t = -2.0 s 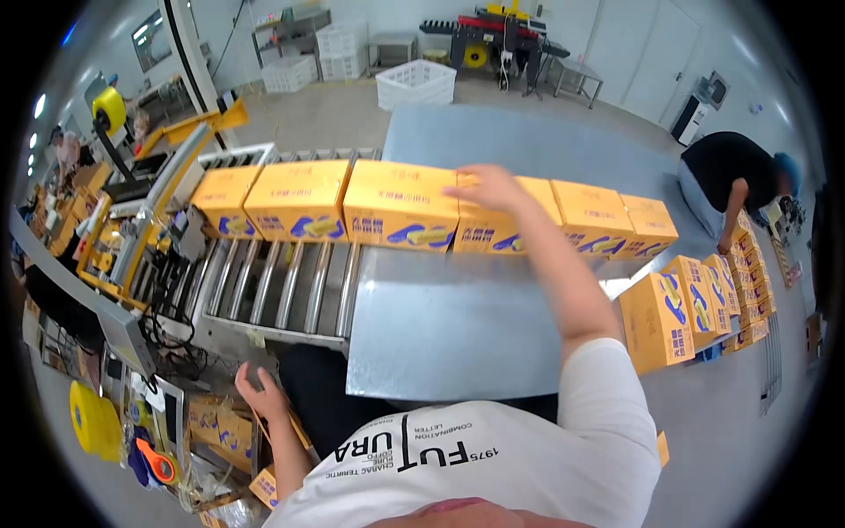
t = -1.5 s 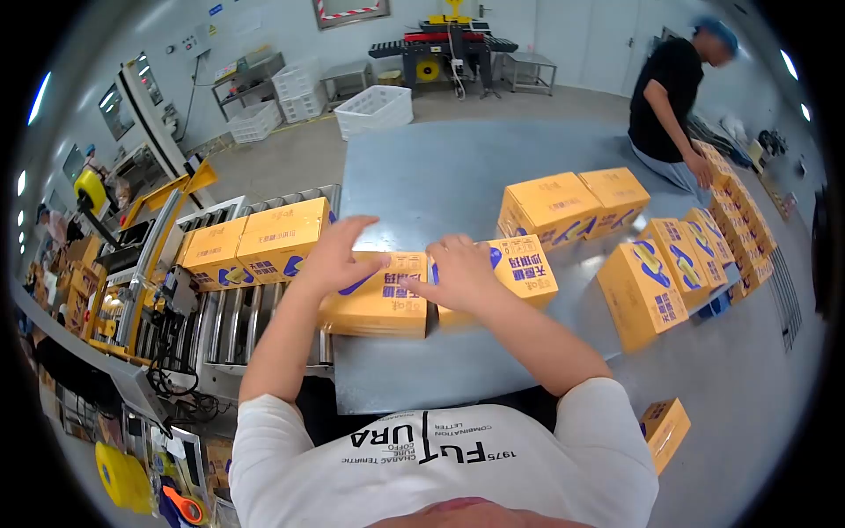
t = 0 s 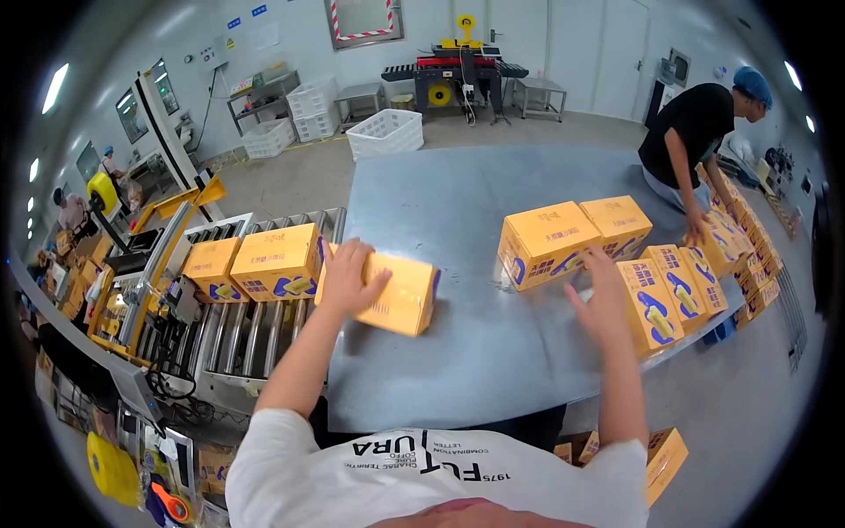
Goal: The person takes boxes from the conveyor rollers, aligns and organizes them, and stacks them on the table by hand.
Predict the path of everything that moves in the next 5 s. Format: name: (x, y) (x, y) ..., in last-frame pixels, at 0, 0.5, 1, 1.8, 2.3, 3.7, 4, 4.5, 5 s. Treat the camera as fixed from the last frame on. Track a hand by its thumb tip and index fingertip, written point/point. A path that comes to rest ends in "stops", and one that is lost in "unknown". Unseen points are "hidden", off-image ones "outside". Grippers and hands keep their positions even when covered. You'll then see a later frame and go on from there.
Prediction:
orange snack carton: (548, 244) (542, 246) (573, 322) (626, 324) stops
orange snack carton: (380, 290) (407, 305) (504, 317) (565, 333) stops
orange snack carton: (277, 261) (277, 261) (277, 261) (427, 302) (453, 344) (426, 347) (427, 343) (408, 350) (412, 353)
left hand: (386, 272)/(371, 252) (379, 298)/(361, 271) (481, 301)/(476, 286) (439, 289)/(419, 264) (398, 347)/(399, 346) (402, 354)/(400, 351) (394, 356)/(387, 352) (385, 352)/(379, 317) (396, 384)/(396, 350)
right hand: (571, 287)/(584, 258) (502, 251)/(505, 231) (578, 383)/(588, 372) (528, 390)/(538, 356) (482, 361)/(502, 325) (462, 350)/(492, 307) (461, 351)/(491, 307) (446, 357)/(474, 311) (444, 360)/(480, 310)

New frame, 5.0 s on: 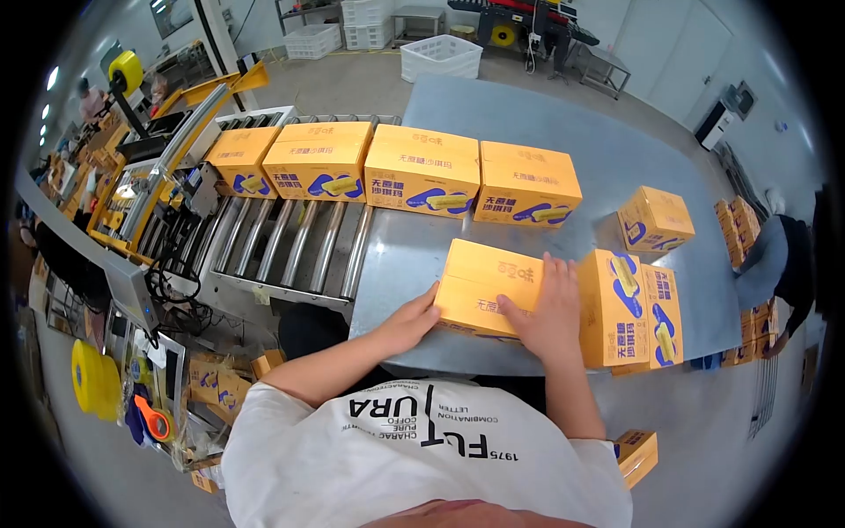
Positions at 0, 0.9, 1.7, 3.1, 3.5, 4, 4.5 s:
orange snack carton: (491, 288) (647, 314) (716, 309) stops
orange snack carton: (528, 185) (550, 192) (679, 327) (697, 317) stops
orange snack carton: (422, 170) (422, 170) (527, 188) (660, 323) stops
orange snack carton: (318, 161) (318, 161) (318, 161) (608, 314) (612, 314) (624, 314) (624, 314)
orange snack carton: (244, 161) (244, 161) (244, 161) (376, 168) (499, 261) (579, 304) (587, 311)
orange snack carton: hidden hidden (326, 154) (326, 154) (326, 154) (340, 162) (467, 261)
left hand: (446, 317)/(447, 279) (574, 209)/(568, 174) (543, 180)/(515, 150) (385, 132)/(364, 126) (497, 255)/(485, 212) (330, 127)/(309, 121) (423, 214)/(432, 217)
right hand: (504, 301)/(550, 259) (627, 351)/(634, 326) (672, 364)/(688, 356) (597, 359)/(619, 344) (574, 388)/(577, 360) (573, 404)/(573, 376) (640, 457)/(615, 451)

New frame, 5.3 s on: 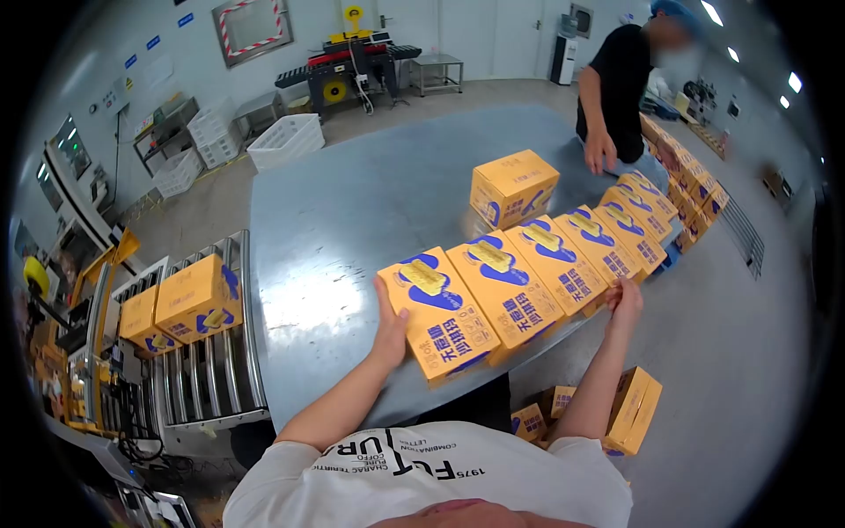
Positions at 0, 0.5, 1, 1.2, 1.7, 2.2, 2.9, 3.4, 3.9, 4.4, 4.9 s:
orange snack carton: (515, 189) (507, 187) (475, 180) (475, 176) (485, 179) (503, 187) stops
orange snack carton: (601, 247) (548, 236) (548, 236) (548, 236) (548, 236) (548, 236) hidden hidden hidden hidden hidden
orange snack carton: (504, 290) (530, 277) stops
orange snack carton: (436, 314) (417, 316) (407, 315) (408, 315) (414, 314) (413, 317) (436, 354) (446, 335) stops
orange snack carton: (198, 298) (198, 298) (198, 298) (198, 298) (198, 298) (198, 298) (198, 298) (198, 298) (198, 298) (198, 298) (306, 253)
left hand: (407, 309)/(378, 281) (377, 316)/(385, 303) (383, 318)/(384, 303) (385, 318)/(383, 303) (384, 319)/(386, 306) (397, 325)/(385, 305) (425, 367)/(416, 318) (412, 342)/(406, 312) (318, 295)/(320, 285) (307, 303)/(318, 298) (313, 304)/(324, 298)
right hand: (625, 274)/(615, 284) (495, 199)/(511, 183) (466, 192)/(486, 167) (459, 181)/(491, 162) (473, 178)/(482, 167) (460, 155)/(471, 139) (252, 298)/(246, 280) (337, 228)/(338, 226) (339, 228)/(341, 221) (339, 214)/(346, 197) (348, 191)/(351, 191)

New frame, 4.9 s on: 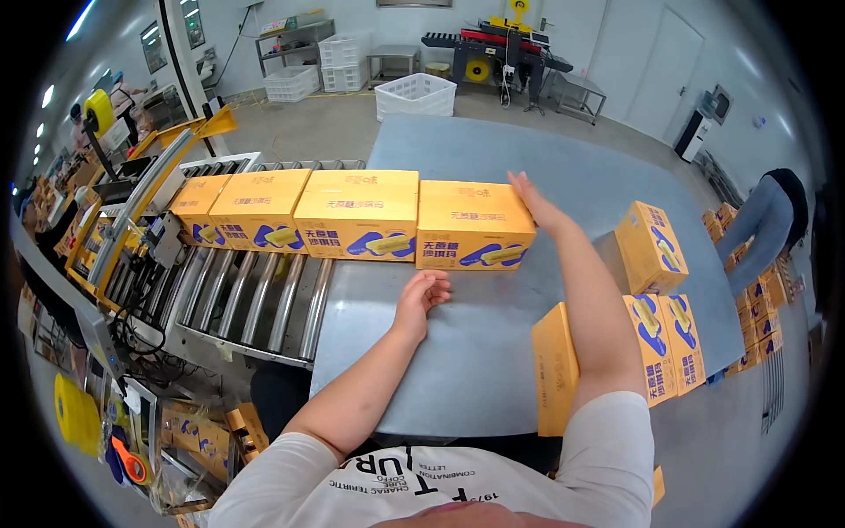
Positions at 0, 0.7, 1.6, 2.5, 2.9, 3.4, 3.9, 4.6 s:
orange snack carton: (475, 224) (556, 205) (679, 252) stops
orange snack carton: (358, 214) (379, 218) (479, 242) (633, 243) stops
orange snack carton: (261, 211) (261, 211) (261, 211) (261, 211) (261, 211) (261, 211) (261, 211) (524, 234)
orange snack carton: (201, 211) (201, 211) (201, 211) (201, 211) (201, 211) (201, 211) (201, 211) (380, 222)
left hand: (429, 277)/(443, 276) (354, 242)/(354, 231) (473, 307)/(440, 259) (457, 299)/(452, 309) (456, 290)/(440, 308) (462, 293)/(443, 310) (453, 285)/(442, 305) (328, 232)/(318, 227)
right hand: (521, 175)/(511, 176) (528, 216)/(540, 178) (479, 210)/(492, 170) (530, 233)/(549, 223) (482, 244)/(489, 226) (493, 201)/(503, 210) (522, 173)/(511, 176) (491, 236)/(501, 189)

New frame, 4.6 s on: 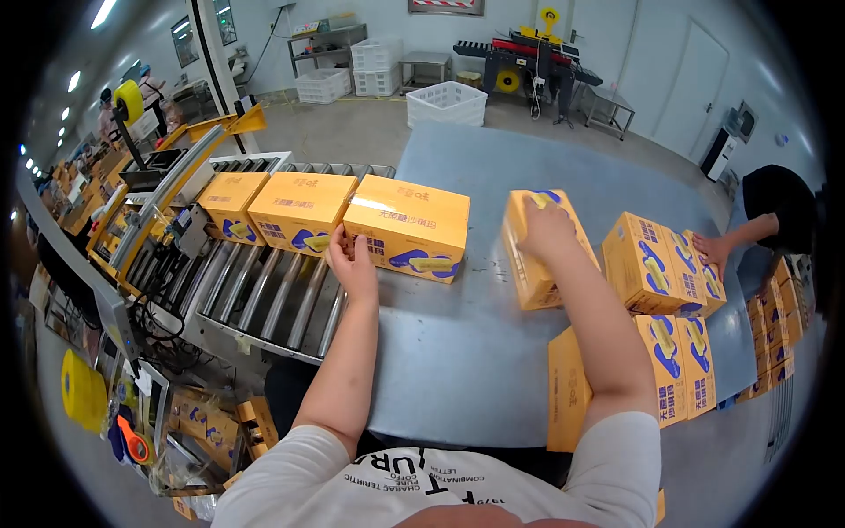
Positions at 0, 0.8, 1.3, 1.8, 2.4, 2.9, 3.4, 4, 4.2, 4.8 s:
orange snack carton: (548, 248) (631, 255) stops
orange snack carton: (407, 228) (491, 257) (509, 295) (505, 309) (502, 319) stops
orange snack carton: (304, 213) (304, 213) (304, 213) (304, 213) (304, 213) (523, 239) (535, 226) (623, 250) (647, 258) (647, 258)
left hand: (354, 235)/(344, 229) (439, 263)/(442, 274) (438, 278)/(443, 285) (438, 278)/(435, 287) (437, 293)/(421, 302) (430, 294)/(429, 283) (434, 305)/(432, 296) (433, 303)/(429, 294) (435, 303)/(430, 294) (435, 311)/(434, 299)
right hand: (516, 248)/(527, 201) (541, 208)/(551, 194) (526, 275)/(539, 252) (510, 266)/(516, 242) (522, 218)/(531, 203) (518, 240)/(530, 202) (519, 233)/(519, 202) (615, 240)/(622, 231) (596, 235)/(602, 224) (547, 210)/(555, 200)

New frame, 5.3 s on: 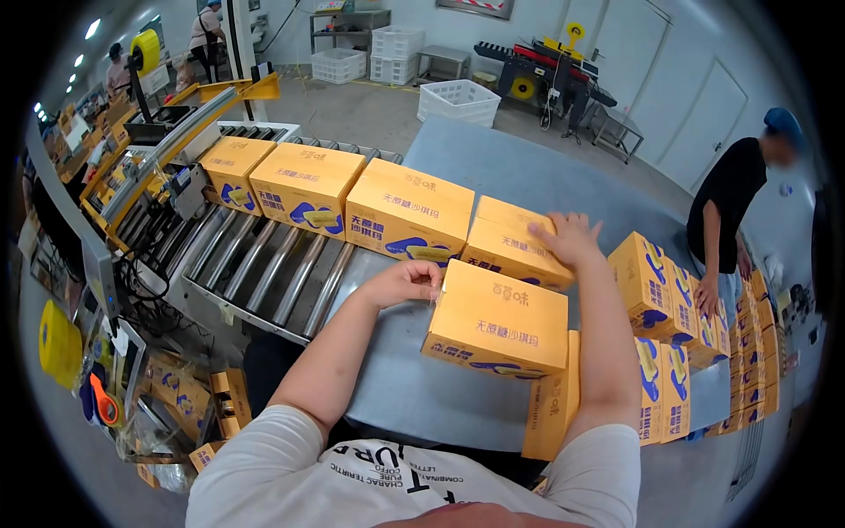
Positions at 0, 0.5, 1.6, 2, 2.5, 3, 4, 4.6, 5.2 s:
orange snack carton: (496, 319) (496, 320) (489, 334) stops
orange snack carton: (522, 244) (554, 233) (642, 284) stops
orange snack carton: (409, 213) (409, 213) (409, 213) (521, 245) (536, 234) (596, 267) (672, 293) stops
orange snack carton: (306, 189) (306, 189) (306, 189) (306, 189) (306, 189) (306, 189) (535, 236) (619, 268) (656, 289)
orange snack carton: (238, 173) (238, 173) (238, 173) (238, 173) (238, 173) (238, 173) (238, 173) (238, 173) (527, 257)
left hand: (437, 299)/(432, 291) (435, 294)/(430, 286) (447, 301)/(427, 290) (447, 310)/(433, 293) (442, 313)/(422, 299) (440, 314)/(417, 296) (450, 264)/(448, 294) (443, 274)/(466, 250) (437, 310)/(470, 258)
right hand: (529, 238)/(551, 216) (530, 248)/(535, 202) (559, 215)/(568, 205) (539, 226)/(550, 205) (521, 252)/(536, 199) (584, 253)/(588, 243) (513, 253)/(528, 203) (614, 260)/(623, 250) (506, 264)/(520, 213)

